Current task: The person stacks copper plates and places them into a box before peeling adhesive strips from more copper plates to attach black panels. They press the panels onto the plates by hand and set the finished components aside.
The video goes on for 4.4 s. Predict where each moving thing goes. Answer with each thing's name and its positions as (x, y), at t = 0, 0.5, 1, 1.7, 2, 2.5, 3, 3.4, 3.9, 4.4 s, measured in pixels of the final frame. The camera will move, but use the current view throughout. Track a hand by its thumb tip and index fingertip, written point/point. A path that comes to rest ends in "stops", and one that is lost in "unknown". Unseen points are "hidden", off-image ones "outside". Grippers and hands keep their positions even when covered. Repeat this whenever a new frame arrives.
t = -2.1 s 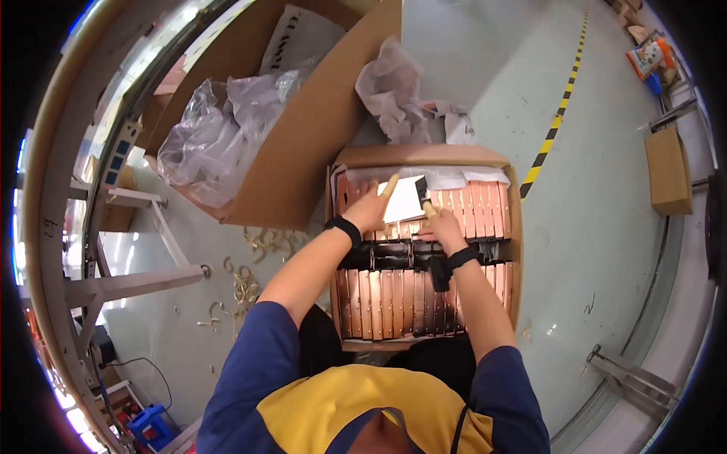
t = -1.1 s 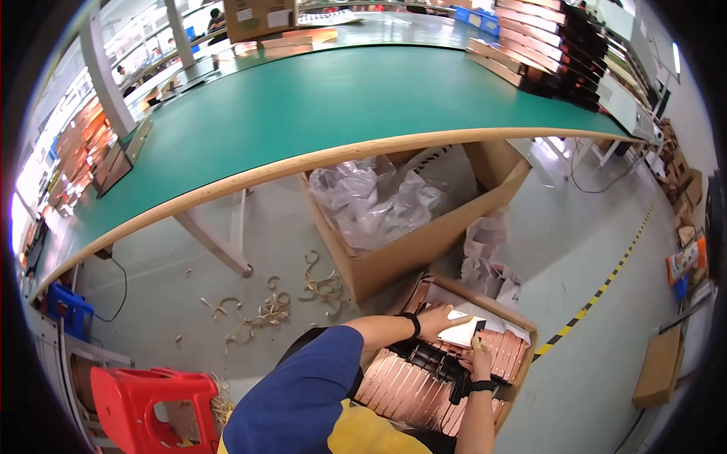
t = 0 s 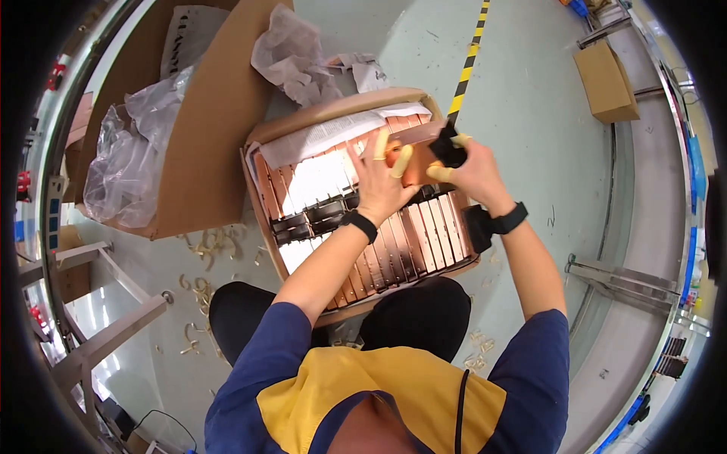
stack of copper plates with black panels: (420, 153) (456, 181) (461, 178) (451, 189) (445, 169) (439, 170) (442, 186) (436, 188) stops
left hand: (415, 178)/(408, 140) (423, 216)/(420, 197) (415, 210)/(415, 200) (410, 208)/(415, 199) (413, 209)/(415, 201) (411, 208)/(416, 198) stops
right hand: (432, 173)/(447, 144) (472, 200)/(471, 168) (485, 196)/(486, 164) (477, 190)/(460, 167) (472, 175)/(456, 152) (461, 181)/(443, 152) (464, 193)/(446, 168) (454, 195)/(439, 173) (453, 189)/(440, 168) (448, 193)/(438, 173)

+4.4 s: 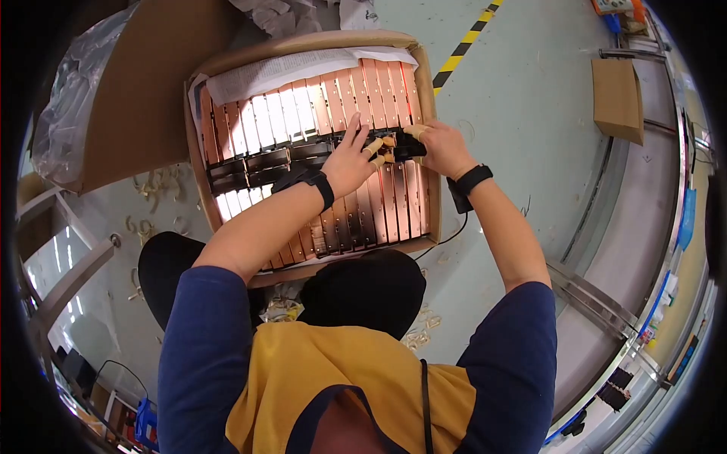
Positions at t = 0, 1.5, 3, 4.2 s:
left hand: (367, 167)/(378, 159) (361, 174)/(376, 164) (371, 175)/(383, 165) (357, 163)/(357, 164)

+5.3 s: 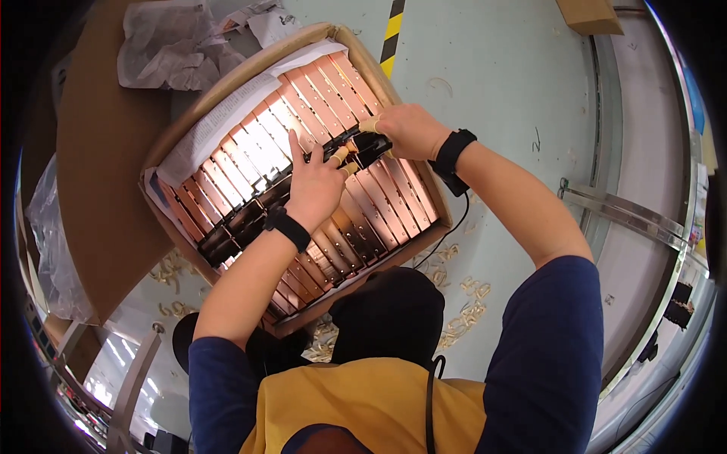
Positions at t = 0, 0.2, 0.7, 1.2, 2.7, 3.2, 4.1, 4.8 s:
stack of copper plates with black panels: (366, 146) (368, 148) (441, 111) (365, 129) hidden hidden hidden hidden
left hand: (337, 178)/(337, 179) (336, 179)/(340, 174) (336, 209)/(353, 184) (279, 258)/(289, 239) unknown
right hand: (392, 142)/(386, 136) (392, 143)/(377, 134) (472, 153)/(475, 134) (394, 149)/(385, 145) unknown

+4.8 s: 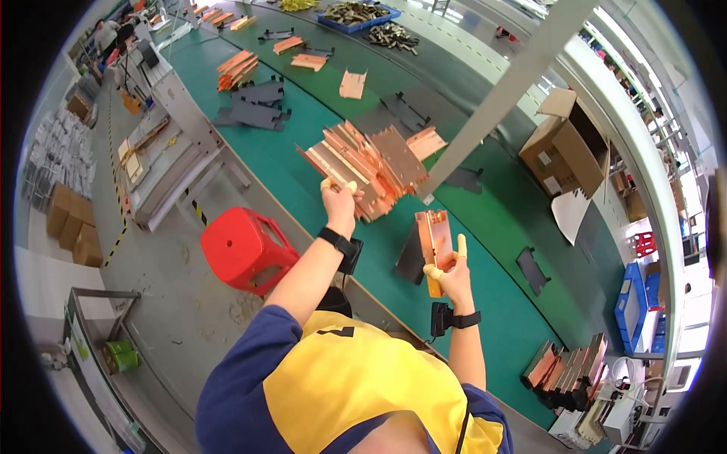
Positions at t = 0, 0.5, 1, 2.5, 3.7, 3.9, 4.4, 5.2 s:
bent copper plate: (338, 162) (343, 137) stops
bent copper plate: (434, 247) (429, 183) (349, 174) (356, 180) stops
black panel: (463, 178) (463, 178) (463, 178) (473, 182) (229, 82) (251, 94) (253, 100) (232, 72)
bent copper plate: (425, 143) (425, 143) (425, 143) (425, 143) (425, 143) (425, 143) (447, 168) (403, 139)
left hand: (355, 183)/(342, 176) (411, 201)/(403, 189) (317, 187)/(321, 190) (340, 287)/(334, 276) (246, 110)/(256, 111) (255, 106)/(258, 106) (243, 106)/(244, 108) (368, 129)/(365, 129)
right hand: (426, 267)/(464, 236) (418, 221)/(462, 177) (343, 199)/(358, 178) (440, 193)/(442, 195) (275, 136)/(268, 133) (312, 103)/(302, 98) (446, 161)/(454, 167) (424, 134)/(422, 134)

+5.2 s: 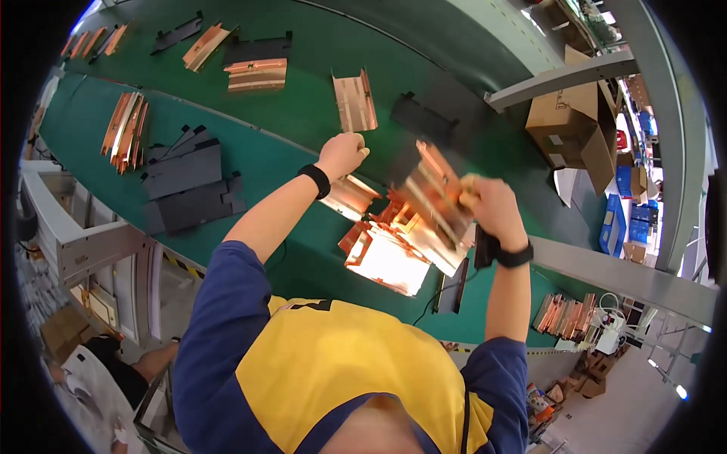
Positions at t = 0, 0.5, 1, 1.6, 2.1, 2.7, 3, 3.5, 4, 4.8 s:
bent copper plate: (438, 204) (437, 226) (438, 233) (438, 233) (438, 233) hidden hidden hidden hidden hidden
black panel: (425, 117) (425, 117) (417, 119) (433, 65) (383, 79) (224, 94) (153, 179) (186, 168) stops
crumpled newspaper sheet: hidden hidden hidden (200, 192) (175, 217) (91, 267) (79, 254) stops
left hand: (363, 153)/(356, 151) (325, 199)/(323, 194) (296, 198)/(293, 192) (221, 235)/(185, 235) (203, 269)/(169, 272) (110, 275)/(104, 293) (107, 264)/(112, 258) (187, 312)/(180, 328) (237, 310)/(220, 307) (212, 261)/(210, 255)
right hand: (466, 197)/(462, 191) (428, 267)/(427, 269) (424, 129)/(429, 124) (436, 86)/(440, 84) (387, 112)/(392, 103) (255, 123)/(247, 113) (203, 191)/(179, 190) (229, 178)/(211, 177) (239, 154)/(225, 149) (402, 126)/(411, 133)

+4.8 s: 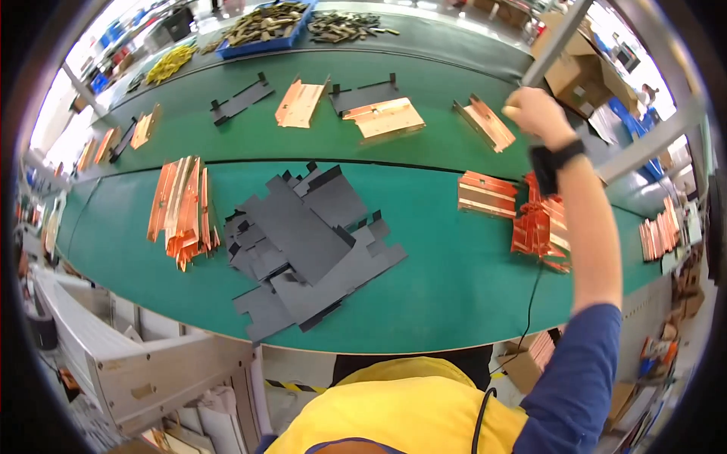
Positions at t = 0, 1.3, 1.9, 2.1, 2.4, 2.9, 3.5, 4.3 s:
bent copper plate: (486, 123) (604, 164) (610, 232) (607, 216) (596, 168) (578, 182) (585, 188) (585, 188)
bent copper plate: (385, 118) (385, 118) (385, 118) (385, 118) (385, 118) (385, 118) (407, 128) (417, 320)
left hand: (312, 372)/(307, 367) (362, 359)/(364, 345) (597, 257)/(601, 233) (590, 215)/(584, 208) (562, 163)/(558, 161) (365, 296)/(368, 273) (326, 296)/(333, 278) (423, 356)/(428, 339)
right hand: (507, 112)/(513, 117) (620, 214)/(619, 206) (635, 245)/(626, 235) (617, 230)/(630, 192) (594, 207)/(615, 140) (578, 195)/(574, 148) (420, 142)/(417, 142) (451, 333)/(442, 327)

